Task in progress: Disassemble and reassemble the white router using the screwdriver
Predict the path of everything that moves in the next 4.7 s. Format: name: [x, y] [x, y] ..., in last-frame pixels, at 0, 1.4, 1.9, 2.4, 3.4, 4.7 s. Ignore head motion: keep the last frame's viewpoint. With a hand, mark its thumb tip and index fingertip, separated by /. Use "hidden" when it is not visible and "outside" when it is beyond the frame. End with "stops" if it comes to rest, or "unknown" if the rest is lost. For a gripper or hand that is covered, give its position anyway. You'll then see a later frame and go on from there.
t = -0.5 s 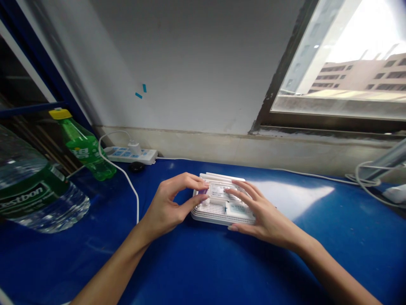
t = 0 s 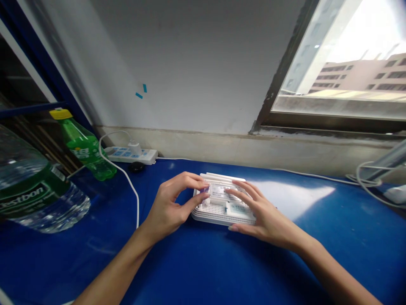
small screwdriver with clear purple handle: [204, 190] [204, 190] [201, 191] [202, 191] [204, 189] [249, 169]
left hand: [205, 195]/[206, 189] [205, 197]/[208, 190] [205, 197]/[205, 191] [207, 198]/[207, 190] [202, 201]/[211, 179] [255, 180]/[247, 146]

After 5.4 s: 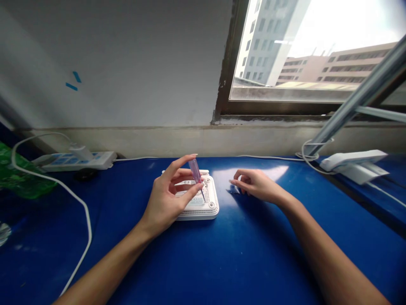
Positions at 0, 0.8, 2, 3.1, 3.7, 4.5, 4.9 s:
small screwdriver with clear purple handle: [197, 175] [191, 176] [196, 188] [201, 183] [208, 180] [237, 190] [235, 198]
small black screw: [219, 192] [233, 195] hidden [230, 195] [230, 195] [230, 195] hidden
left hand: [204, 187]/[196, 156] [198, 186]/[189, 155] [192, 191]/[191, 182] [194, 190]/[199, 183] [197, 193]/[202, 186] [193, 230]/[194, 178] [187, 230]/[193, 179]
right hand: [230, 182]/[238, 188] [237, 196]/[236, 196] [209, 192]/[206, 191] [211, 179]/[210, 174] [213, 180]/[203, 183] [235, 195]/[230, 193] [235, 202]/[230, 202]

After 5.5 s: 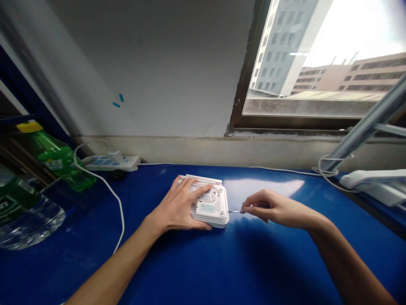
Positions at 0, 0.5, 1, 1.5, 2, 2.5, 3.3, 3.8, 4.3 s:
white router base with circuit board: [203, 211] [201, 205] [203, 221] [200, 214] [200, 208] [196, 201] stops
white perforated router cover: [203, 200] [201, 193] [203, 210] [200, 202] [200, 196] [196, 193] stops
small screwdriver with clear purple handle: [246, 211] [246, 199] [244, 204] [242, 198] [240, 194] [237, 203] [229, 212] [226, 212] hidden
left hand: [209, 232]/[212, 186] [205, 221]/[208, 174] [197, 239]/[217, 191] [200, 232]/[211, 183] [205, 224]/[210, 177] [200, 210]/[195, 174] [206, 225]/[203, 181] [202, 226]/[201, 177] [202, 226]/[202, 179]
right hand: [242, 211]/[243, 216] [240, 199]/[232, 201] [240, 206]/[234, 207] [236, 198]/[230, 199] [234, 193]/[228, 192] [233, 207]/[226, 203] [222, 214]/[217, 212] [221, 212]/[216, 216] unknown

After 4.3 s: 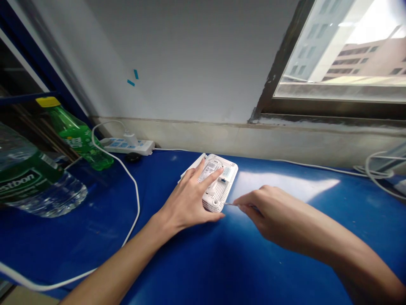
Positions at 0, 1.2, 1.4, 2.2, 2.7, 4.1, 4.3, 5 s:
small screwdriver with clear purple handle: hidden [249, 191] [246, 202] [237, 208] [236, 208] [228, 212] [227, 213] [231, 215]
left hand: [221, 218]/[223, 169] [212, 218]/[220, 168] [212, 218]/[217, 167] [213, 224]/[211, 163] [211, 223]/[208, 161] [210, 224]/[207, 167] [211, 222]/[206, 167] [215, 213]/[211, 169]

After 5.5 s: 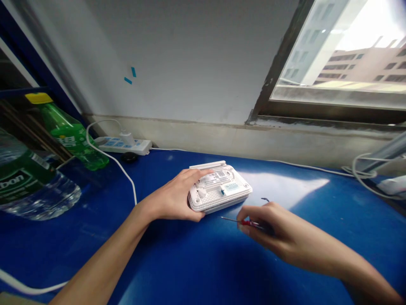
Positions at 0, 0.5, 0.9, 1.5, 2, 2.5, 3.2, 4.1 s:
white router base with circuit board: [219, 197] [214, 207] [213, 205] [210, 200] stops
white perforated router cover: [218, 186] [213, 195] [212, 193] [214, 182] [213, 169] [201, 162] [186, 148] [188, 178]
small screwdriver with clear purple handle: [247, 223] [252, 188] [247, 192] [253, 212] stops
left hand: [201, 216]/[216, 172] [197, 222]/[208, 176] [197, 219]/[209, 174] [202, 202]/[210, 170] [194, 168]/[193, 163] [190, 163]/[184, 159] [185, 144]/[177, 136] [177, 156]/[173, 153]
right hand: [245, 225]/[247, 233] [245, 187]/[246, 187] [244, 192]/[242, 193] [252, 196]/[238, 179] [243, 192]/[238, 167] [238, 188]/[235, 171] [230, 173]/[228, 164] [203, 170]/[202, 167]

